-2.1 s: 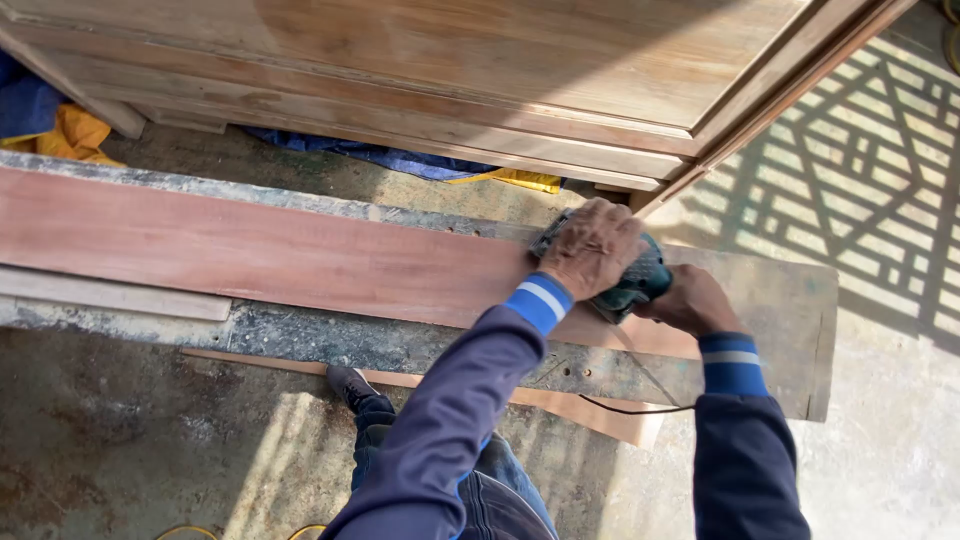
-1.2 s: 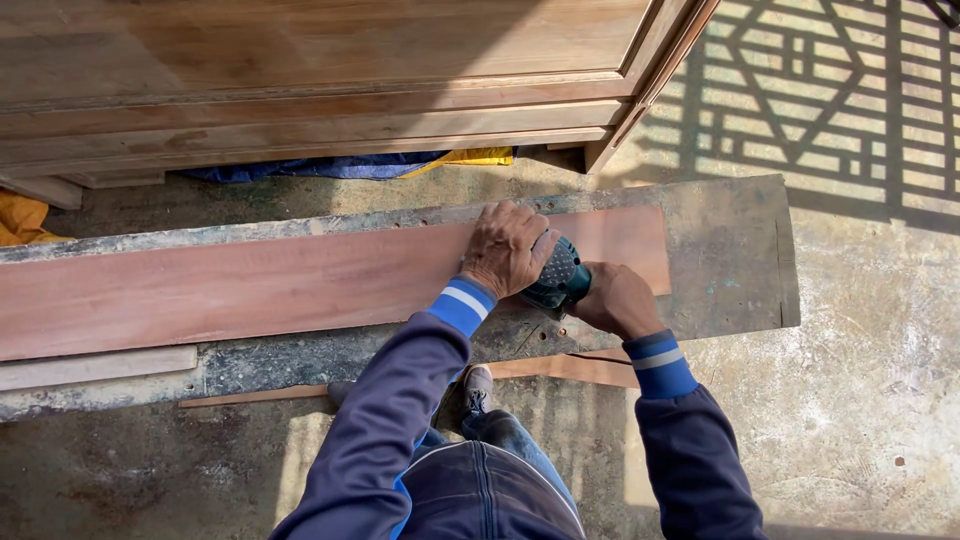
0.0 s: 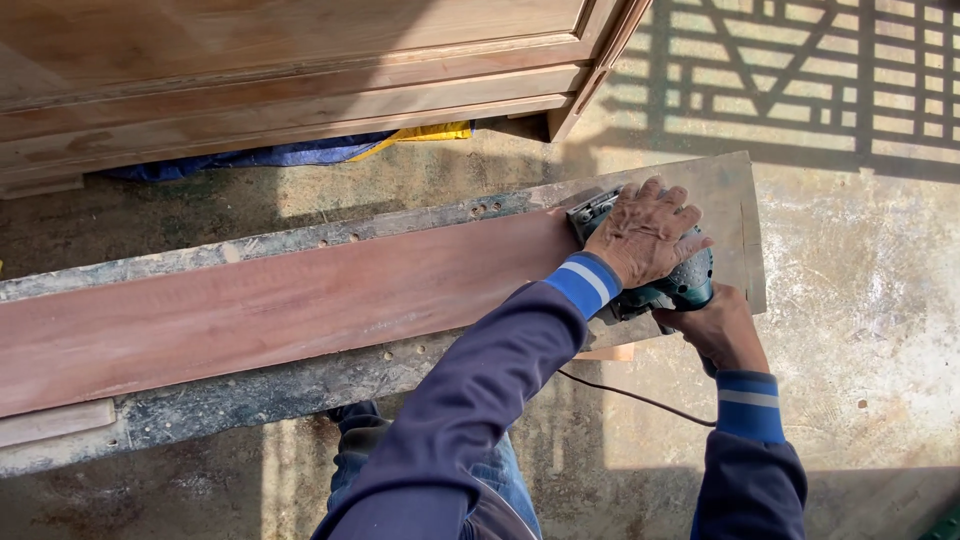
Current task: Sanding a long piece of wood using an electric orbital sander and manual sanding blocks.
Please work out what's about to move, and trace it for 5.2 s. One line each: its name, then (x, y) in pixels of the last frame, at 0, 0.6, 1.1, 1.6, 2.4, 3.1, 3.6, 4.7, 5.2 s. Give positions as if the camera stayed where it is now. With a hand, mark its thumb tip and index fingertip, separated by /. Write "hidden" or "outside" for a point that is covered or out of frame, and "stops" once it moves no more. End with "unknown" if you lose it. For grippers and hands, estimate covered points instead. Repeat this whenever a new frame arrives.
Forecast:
teal electric orbital sander: (648, 262) (547, 303) (419, 340) (368, 334) (628, 245) (585, 214) (439, 256) (689, 256) (677, 296)
left hand: (704, 244)/(693, 212) (585, 307)/(580, 268) (410, 325)/(402, 293) (348, 318)/(343, 289) (660, 229)/(651, 180) (603, 185)/(586, 146) (440, 238)/(428, 203) (719, 232)/(721, 181) (715, 300)/(722, 250)
right hand: (658, 311)/(676, 311) (558, 358)/(583, 354) (447, 374)/(462, 359) (418, 366)/(423, 352) (639, 292)/(654, 287) (601, 258)/(618, 247) (477, 285)/(489, 278) (688, 293)/(708, 293) (677, 347)/(692, 352)

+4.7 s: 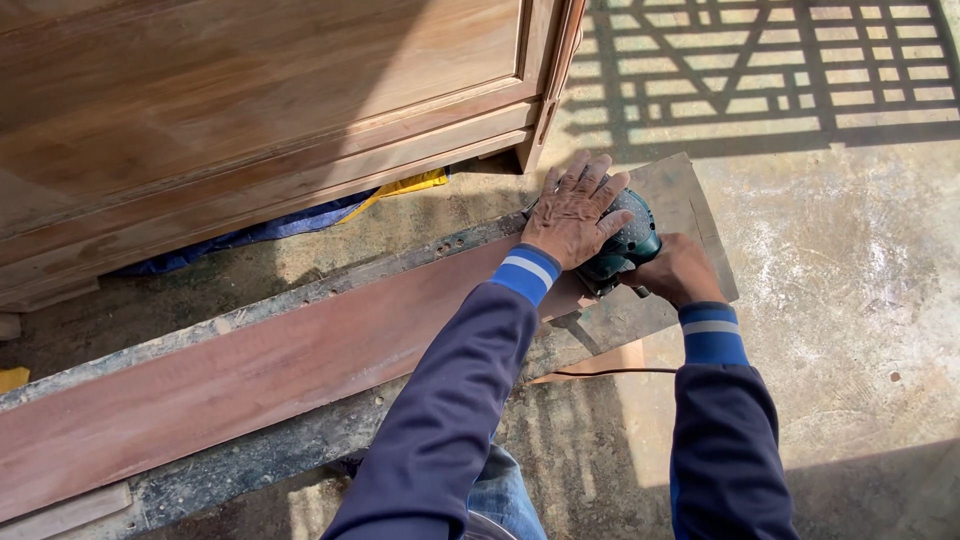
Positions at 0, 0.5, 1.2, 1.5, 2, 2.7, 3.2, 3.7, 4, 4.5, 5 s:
teal electric orbital sander: (612, 243) (608, 281) (413, 271) (352, 286) (198, 359) (275, 342) (375, 320) (157, 390) (21, 440) outside (160, 434)
left hand: (629, 218)/(624, 172) (636, 279)/(635, 232) (410, 262)/(390, 215) (345, 278)/(317, 233) (165, 359)/(133, 330) (235, 339)/(204, 303) (353, 294)/(346, 288) (78, 360)/(91, 355) outside outside (79, 427)/(117, 420)
right hand: (619, 277)/(639, 273) (619, 328)/(636, 330) (451, 301)/(468, 291) (388, 312)/(404, 292) (255, 363)/(265, 345) (323, 360)/(337, 333) (435, 344)/(452, 324) (212, 396)/(236, 370) (86, 438)/(106, 410) (26, 503)/(33, 469) (225, 436)/(224, 403)

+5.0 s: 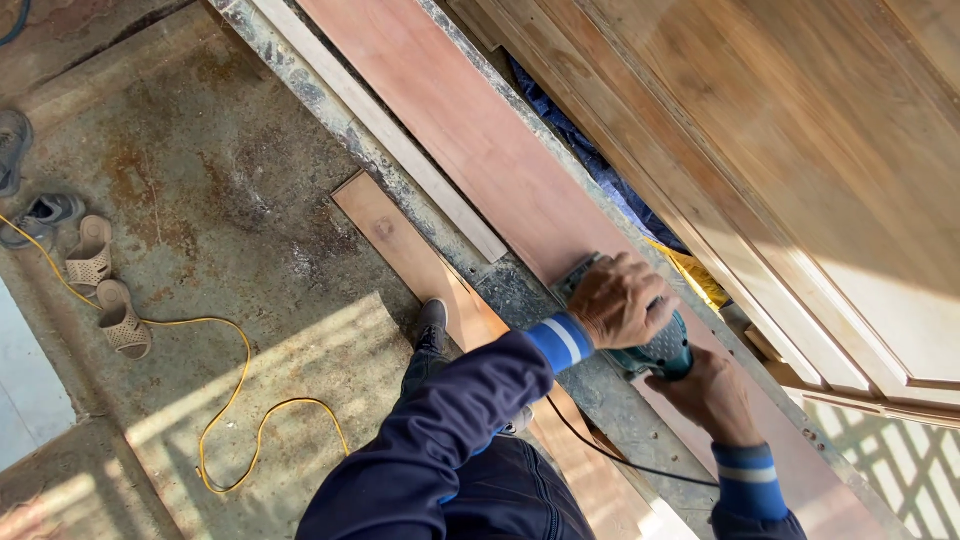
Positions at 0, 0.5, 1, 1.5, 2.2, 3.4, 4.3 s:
teal electric orbital sander: (636, 330) (641, 365) (505, 243) (505, 238) (574, 327) (552, 220) (858, 539)
left hand: (673, 297)/(647, 297) (682, 348)/(658, 337) (517, 194)/(503, 198) (513, 185)/(501, 192) (600, 300)/(585, 295) (582, 161)/(560, 165) (630, 432)/(647, 383)
right hand: (650, 382)/(669, 363) (653, 419)/(675, 404) (514, 280)/(540, 265) (515, 280)/(537, 264) (589, 382)/(612, 366) (557, 262)/(580, 255) outside

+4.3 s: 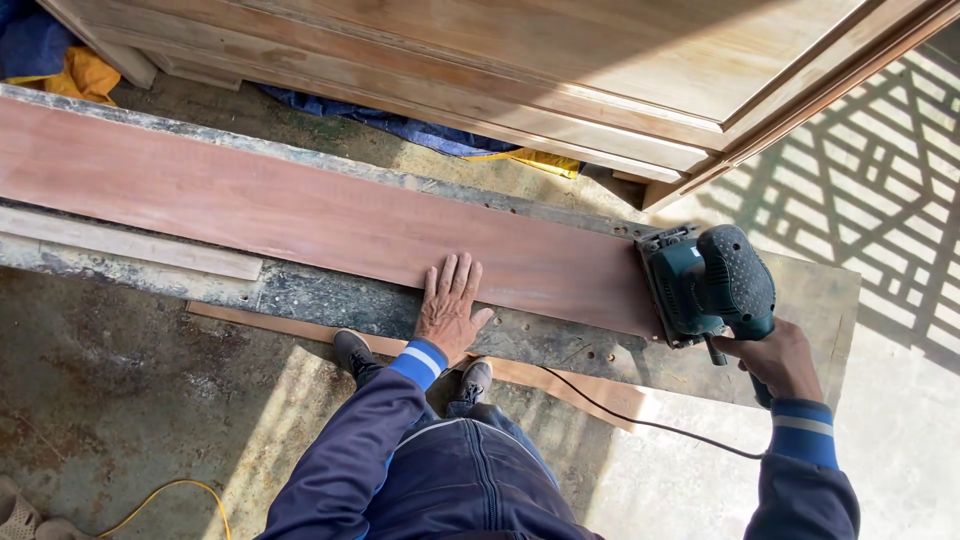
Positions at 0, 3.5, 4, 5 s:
teal electric orbital sander: (708, 285) hidden hidden (845, 312)
light blue sandpaper sheets: hidden outside outside (178, 134)
left hand: (490, 312)/(475, 262) outside outside (177, 166)/(198, 143)
right hand: (716, 343)/(735, 344) outside/(18, 271) outside (305, 220)/(309, 197)

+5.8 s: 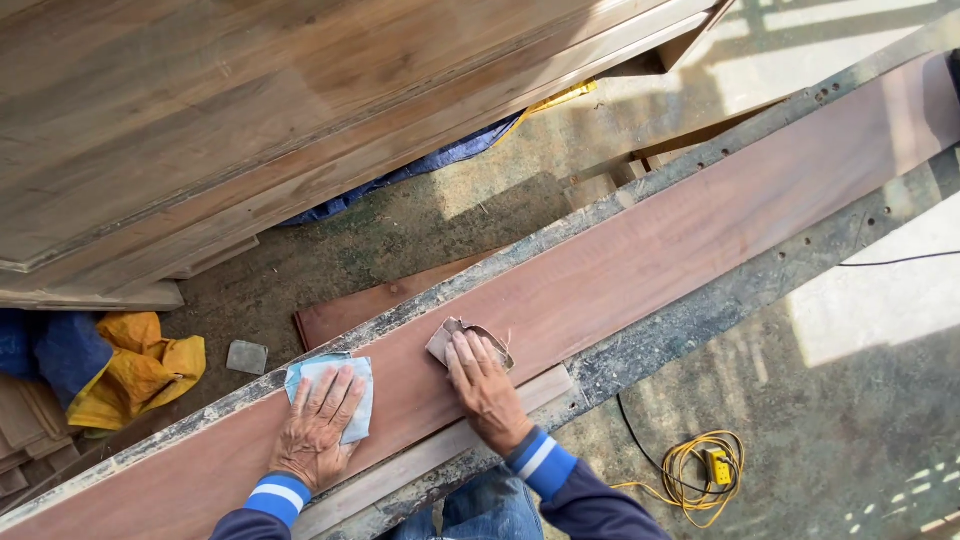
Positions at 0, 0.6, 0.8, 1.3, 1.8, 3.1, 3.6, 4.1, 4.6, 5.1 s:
light blue sandpaper sheets: (330, 396) (328, 390) (326, 391) (324, 395) (317, 392) (316, 398) (465, 341) (444, 331) (412, 359) (408, 361)
small grey-brown sanding pad: (465, 348) (543, 255) (511, 278) (491, 304) (508, 348) (553, 282) (648, 253) (600, 263) (685, 182) (743, 150)
left hand: (363, 434)/(360, 379) (365, 430)/(360, 375) (363, 429)/(359, 373) (361, 433)/(358, 377) (355, 429)/(351, 374) (353, 431)/(350, 379) (501, 369)/(489, 321) (486, 348)/(467, 307) (453, 374)/(432, 336) (452, 378)/(429, 339)
right hand: (479, 360)/(470, 331) (539, 279)/(533, 255) (503, 296)/(493, 269) (491, 328)/(481, 306) (510, 365)/(508, 340) (546, 303)/(549, 278) (644, 276)/(640, 249) (605, 299)/(591, 269) (668, 205)/(676, 179) (702, 182)/(706, 155)

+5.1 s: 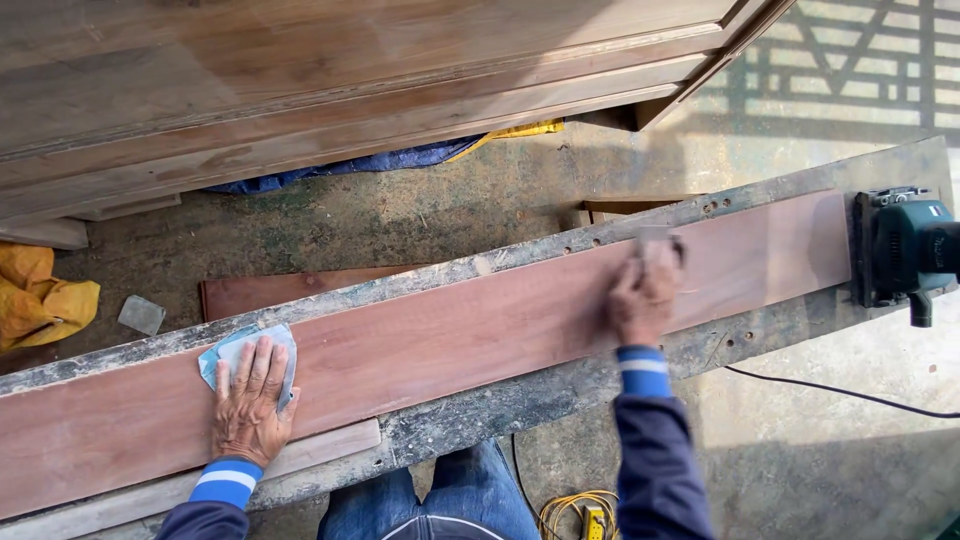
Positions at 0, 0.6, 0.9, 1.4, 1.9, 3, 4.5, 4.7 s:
light blue sandpaper sheets: (249, 366) (245, 368) (331, 350) (437, 315) (388, 329) (388, 327) (173, 402) (172, 399)
small grey-brown sanding pad: (657, 249) (595, 269) (617, 300) (612, 324) (618, 345) (572, 327) (543, 294) (287, 414)
left hand: (299, 395)/(284, 349) (294, 396)/(281, 349) (380, 388)/(368, 336) (471, 358)/(478, 312) (419, 365)/(424, 319) (417, 366)/(422, 318) (238, 418)/(203, 375) (235, 417)/(201, 374)
right hand: (612, 268)/(622, 242) (563, 293)/(582, 268) (606, 323)/(612, 301) (590, 350)/(606, 322) (600, 365)/(614, 341) (576, 342)/(585, 319) (501, 315)/(518, 292) (304, 445)/(296, 409)

